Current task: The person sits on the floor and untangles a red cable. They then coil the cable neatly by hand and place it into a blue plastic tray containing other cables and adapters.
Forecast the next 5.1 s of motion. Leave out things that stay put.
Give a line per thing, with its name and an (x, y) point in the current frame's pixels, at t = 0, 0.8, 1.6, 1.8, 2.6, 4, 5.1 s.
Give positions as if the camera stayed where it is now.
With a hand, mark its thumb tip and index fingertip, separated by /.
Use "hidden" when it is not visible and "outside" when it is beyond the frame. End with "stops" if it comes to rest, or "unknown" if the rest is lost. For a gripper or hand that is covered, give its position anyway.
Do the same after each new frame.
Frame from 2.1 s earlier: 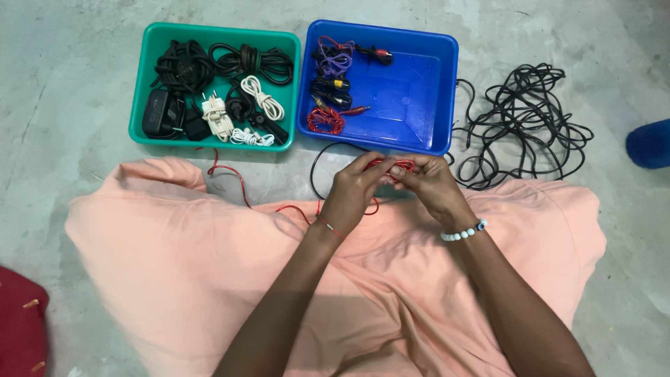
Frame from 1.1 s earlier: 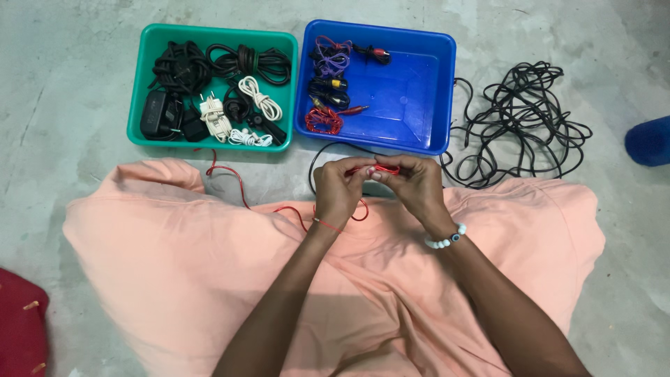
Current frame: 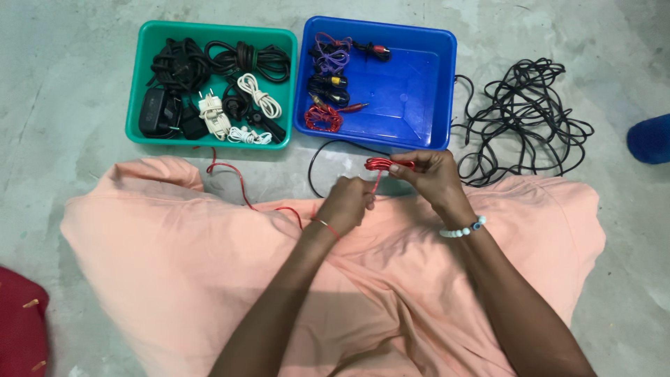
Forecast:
thin red cable: (383, 164) (392, 191) (383, 165) (376, 173) (373, 169) (368, 173) (362, 172)
left hand: (367, 195)/(369, 200) (369, 172)/(375, 171) (359, 163)/(363, 157) (353, 155)/(357, 152) (374, 182)/(380, 184) (368, 184)/(374, 188) (366, 171)/(373, 185)
right hand: (394, 169)/(393, 157) (407, 193)/(398, 184) (400, 169)/(393, 161) (395, 177)/(388, 170) (388, 171)/(387, 163) (380, 176)/(379, 168) (379, 183)/(375, 175)

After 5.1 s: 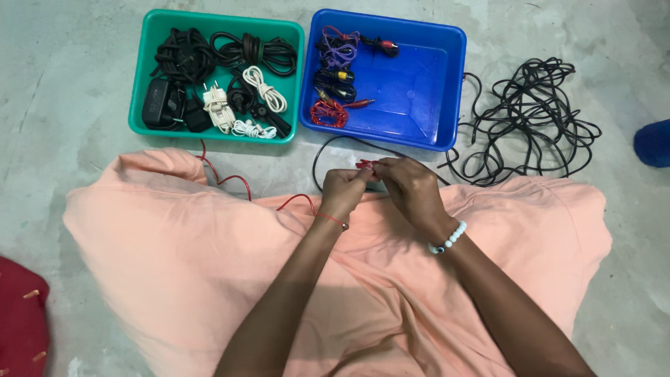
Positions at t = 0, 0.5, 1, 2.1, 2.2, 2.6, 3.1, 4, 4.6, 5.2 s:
thin red cable: (365, 165) (362, 161) (366, 155) (361, 158) (362, 158) (366, 156) (369, 152) (362, 159) (368, 156) (367, 153)
left hand: (369, 165)/(376, 179) (369, 159)/(372, 171) (370, 157)/(372, 170) (369, 160)/(366, 188) (370, 157)/(364, 188) (369, 155)/(371, 173) stops
right hand: (383, 177)/(379, 169) (380, 178)/(375, 169) (379, 169)/(372, 153) (382, 169)/(380, 164) (382, 170)/(380, 165) (385, 165)/(375, 154) (388, 167)/(377, 159) (380, 174)/(376, 164) (377, 175)/(374, 153) (382, 165)/(380, 155)

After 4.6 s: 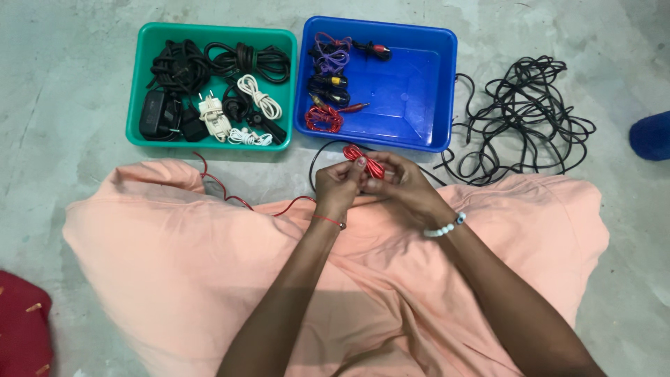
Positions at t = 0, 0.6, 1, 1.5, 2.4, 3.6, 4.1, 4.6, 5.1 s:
right hand: (372, 179)/(368, 157) (377, 169)/(375, 159) (375, 170)/(377, 158) (373, 173)/(374, 162) (370, 171)/(372, 162) (376, 167)/(366, 161) (378, 169)/(377, 160) (376, 170)/(377, 158) (374, 174)/(376, 163)

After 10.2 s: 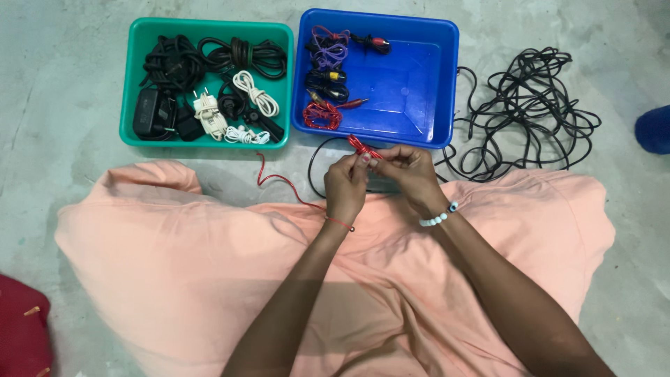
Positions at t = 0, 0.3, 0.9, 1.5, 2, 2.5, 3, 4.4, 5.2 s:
right hand: (377, 162)/(375, 155) (372, 165)/(378, 160) (373, 168)/(378, 161) (380, 159)/(369, 158) (381, 163)/(376, 164) (373, 163)/(374, 159) (372, 167)/(378, 157) (393, 167)/(381, 157) (383, 163)/(379, 153)

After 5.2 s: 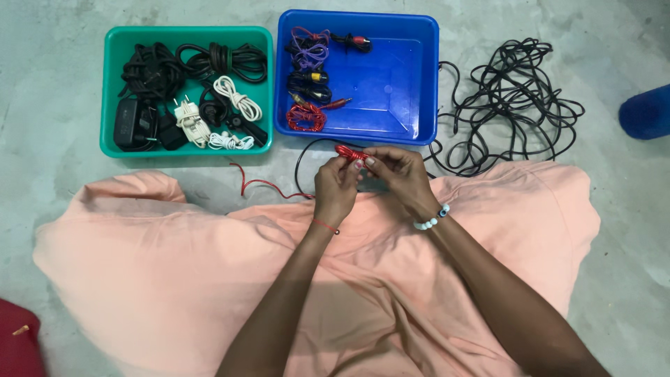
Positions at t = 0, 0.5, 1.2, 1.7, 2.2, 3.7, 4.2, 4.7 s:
left hand: (359, 161)/(361, 164) (358, 161)/(362, 176) (348, 150)/(359, 169) (352, 155)/(356, 167) (358, 160)/(362, 167) (359, 158)/(356, 163) (354, 159)/(351, 177) (353, 155)/(358, 176)
right hand: (370, 162)/(365, 152) (366, 167)/(367, 154) (368, 169)/(364, 157) (364, 174)/(360, 153) stops

